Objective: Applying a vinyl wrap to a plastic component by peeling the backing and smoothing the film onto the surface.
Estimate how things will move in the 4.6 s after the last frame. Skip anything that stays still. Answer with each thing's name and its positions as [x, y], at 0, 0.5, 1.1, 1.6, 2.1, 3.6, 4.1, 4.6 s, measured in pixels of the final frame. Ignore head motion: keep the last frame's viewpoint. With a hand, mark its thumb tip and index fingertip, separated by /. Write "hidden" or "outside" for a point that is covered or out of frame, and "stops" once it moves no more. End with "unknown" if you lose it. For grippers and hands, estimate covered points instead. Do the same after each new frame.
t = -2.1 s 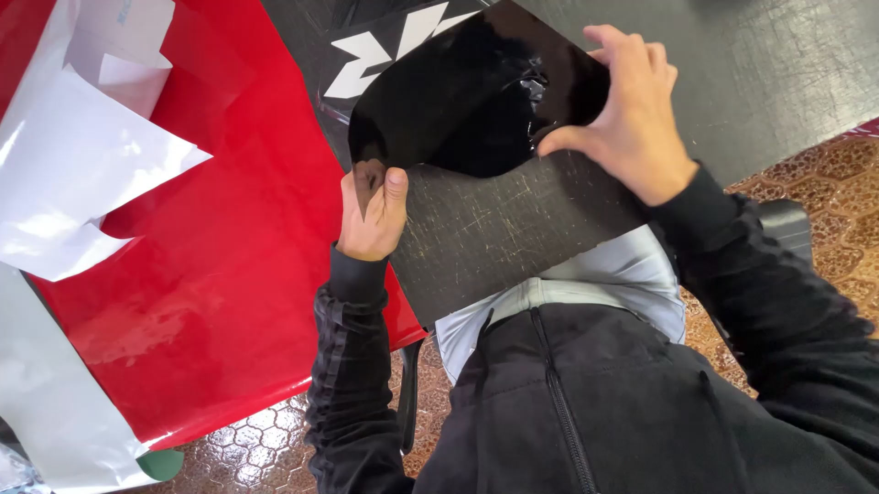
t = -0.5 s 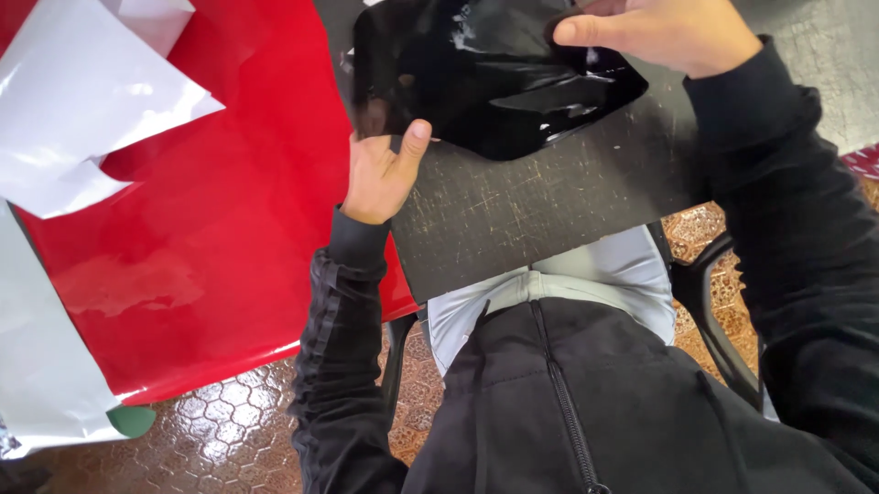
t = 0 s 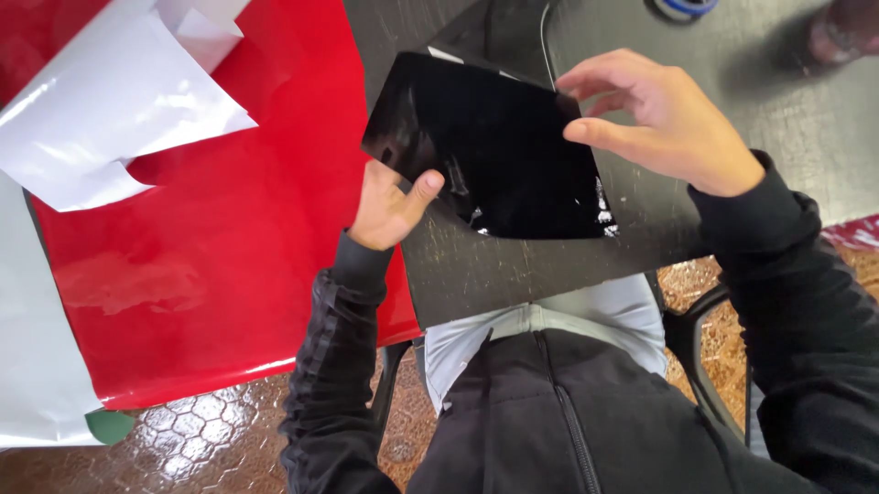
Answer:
glossy black vinyl film: [497, 151] [499, 140] [496, 145] [500, 142] [502, 144] [421, 171] stops
left hand: [437, 173]/[430, 121] [452, 148]/[438, 156] [442, 144]/[427, 123] [424, 123]/[415, 137] [429, 123]/[413, 139] [247, 150]/[305, 41] [240, 188]/[183, 43] [356, 167]/[311, 92]
right hand: [568, 132]/[562, 88] [522, 81]/[533, 75] [523, 76]/[539, 73] [520, 73]/[538, 75] [522, 81]/[535, 79] [566, 55]/outside [421, 198]/outside [399, 155]/[351, 78]

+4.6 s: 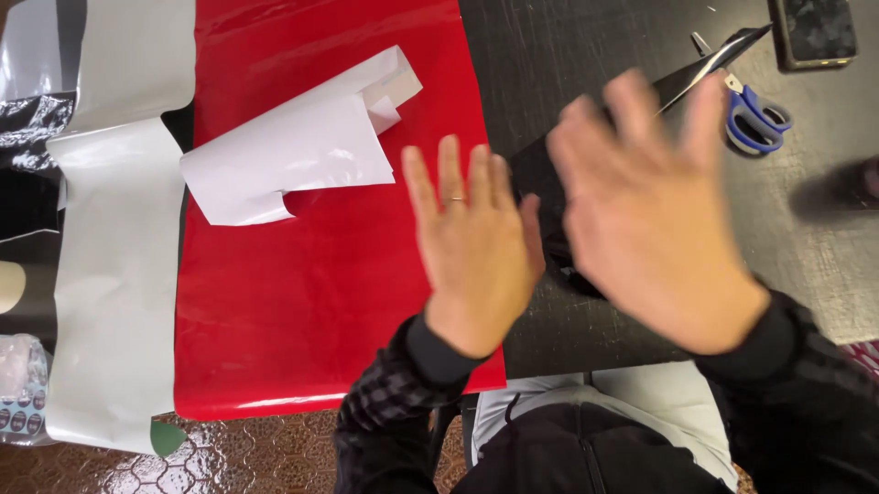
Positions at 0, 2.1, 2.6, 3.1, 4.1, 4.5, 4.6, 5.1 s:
glossy black vinyl film: [552, 220] [552, 220] [552, 220] [552, 220] [552, 220] [552, 220] [552, 220] [617, 207]
black plastic Yamaha fairing panel: [552, 192] [552, 192] [552, 192] [552, 192] [552, 192] [552, 192] [552, 192] [611, 203]
right hand: [585, 192]/[561, 139] [837, 288]/[816, 275] [838, 291]/[817, 276] [837, 290]/[814, 278] [784, 220]/[763, 223] [718, 241]/[703, 231] [714, 242]/[699, 231] [681, 200]/[649, 200]

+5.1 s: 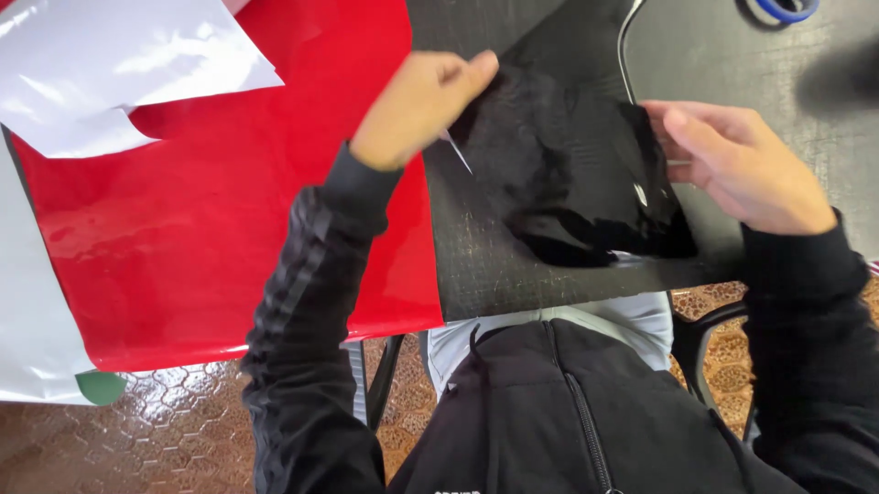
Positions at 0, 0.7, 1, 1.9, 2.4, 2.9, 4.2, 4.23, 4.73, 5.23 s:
glossy black vinyl film: [570, 172] [596, 202] [597, 203] [569, 201] [579, 202] [602, 225] [621, 260] [615, 250] [589, 229] [588, 202]
black plastic Yamaha fairing panel: [570, 137] [569, 168] [569, 168] [569, 168] [569, 168] [569, 168] [573, 173] [574, 173] [552, 172] [552, 172]
left hand: [497, 60]/[451, 98] [505, 138]/[489, 151] [497, 141]/[484, 149] [472, 171]/[464, 182] [533, 199]/[521, 207] [551, 183]/[528, 125] [534, 171]/[585, 158] [534, 174]/[583, 159] [574, 248]/[549, 220] [518, 220]/[515, 217]
right hand: [667, 120]/[626, 111] [657, 140]/[665, 140] [660, 130]/[670, 121] [577, 248]/[553, 115] [573, 242]/[549, 117] [589, 178]/[597, 179] [684, 232]/[638, 210] [649, 218]/[607, 202] [583, 225]/[566, 169] [644, 207]/[582, 99]

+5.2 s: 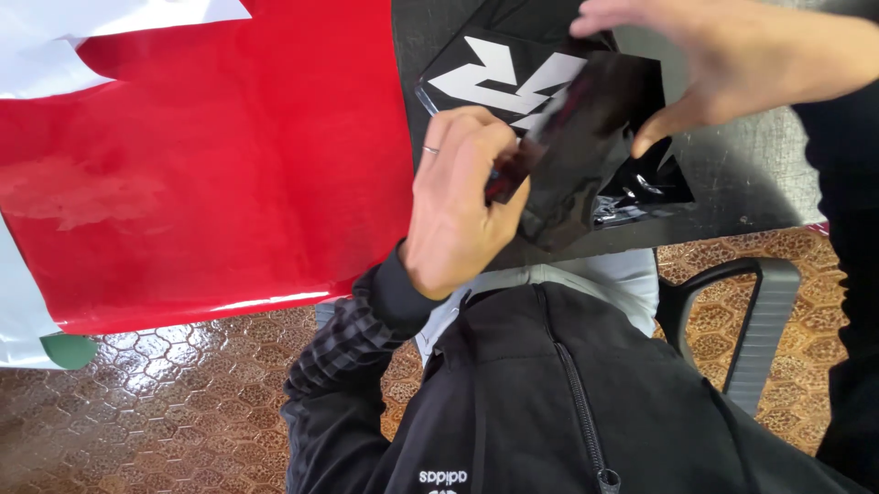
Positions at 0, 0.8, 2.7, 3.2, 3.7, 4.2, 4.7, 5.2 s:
glossy black vinyl film: [588, 144] [559, 132] [577, 134] [577, 133] [583, 134] [595, 112] [600, 95] [590, 91]
black plastic Yamaha fairing panel: [543, 93] [543, 93] [543, 93] [543, 93] [543, 93] [567, 59] [563, 55] [557, 57]
left hand: [512, 158]/[510, 151] [451, 98]/[446, 87] [464, 101]/[450, 108] [469, 100]/[453, 112] [473, 99]/[455, 109] [473, 130]/[467, 148] [481, 146]/[472, 165] [426, 124]/[447, 147]
right hand: [647, 150]/[585, 24] [628, 170]/[597, 24] unknown

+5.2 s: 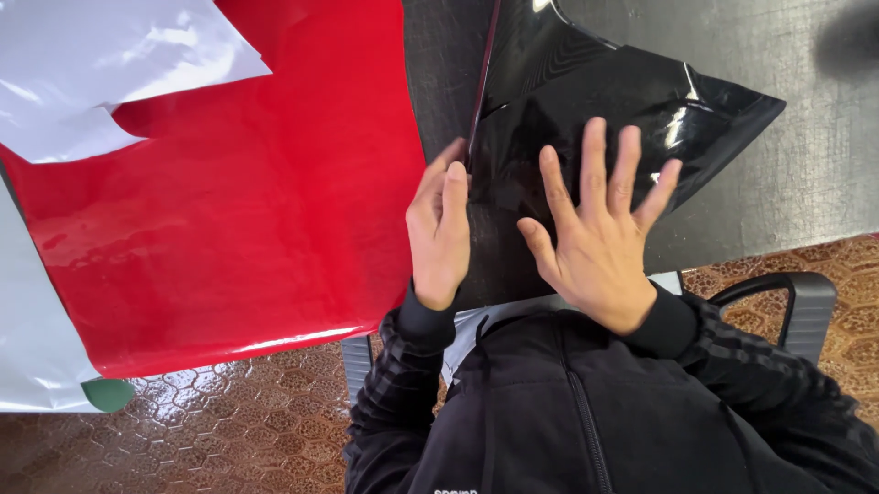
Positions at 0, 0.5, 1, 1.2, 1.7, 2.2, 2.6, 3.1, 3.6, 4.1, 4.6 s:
glossy black vinyl film: [615, 130] [616, 134] [614, 137] [607, 133] [594, 149] [592, 143] [590, 142] [585, 143] [594, 146] stops
black plastic Yamaha fairing panel: [584, 107] [588, 107] [587, 108] [583, 105] [570, 123] [573, 111] stops
left hand: [454, 170]/[474, 188] [447, 177]/[454, 162] [480, 166]/[467, 148] [539, 165]/[467, 121] [527, 159]/[456, 100] [658, 231]/[655, 157] [653, 227]/[655, 157] [649, 226]/[653, 157] [656, 226]/[658, 158] [654, 229]/[658, 156] [651, 232]/[654, 156]
right hand: [517, 220]/[546, 146] [465, 246]/[478, 176] [756, 100]/[770, 55] [685, 129]/[708, 38] [728, 149]/[723, 99] [744, 153]/[750, 139] [753, 162]/[750, 162] [771, 203]/[765, 202] [761, 145]/[755, 155] [774, 133]/[771, 122] [676, 151]/[692, 114]

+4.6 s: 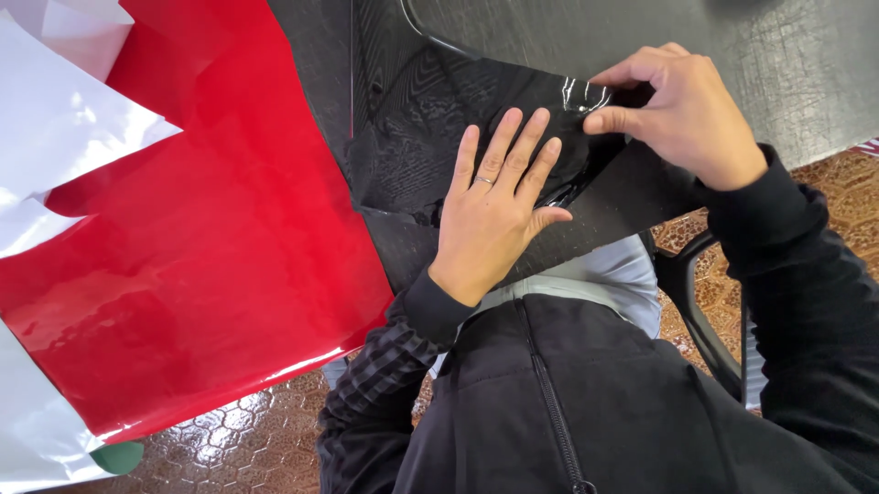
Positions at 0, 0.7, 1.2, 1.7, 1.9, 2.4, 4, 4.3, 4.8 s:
glossy black vinyl film: [488, 134] [481, 136] [493, 142] [476, 155] [479, 150] [471, 149] outside [575, 199] [483, 194]
black plastic Yamaha fairing panel: [461, 110] [461, 110] [461, 110] [455, 129] [457, 124] [434, 100] outside [529, 118] [453, 119]
left hand: [575, 211]/[556, 137] [582, 208]/[542, 125] [455, 195]/[457, 158] [357, 119]/[331, 113] [373, 83]/[366, 76] [354, 139]/[330, 114] [359, 322]/[320, 156] [543, 255]/[506, 239] [560, 272]/[523, 272]
right hand: [582, 126]/[593, 84] [559, 117]/[591, 89] [684, 43]/[662, 41] [628, 113]/[612, 72] [634, 115]/[618, 81] [779, 19]/outside outside outside outside

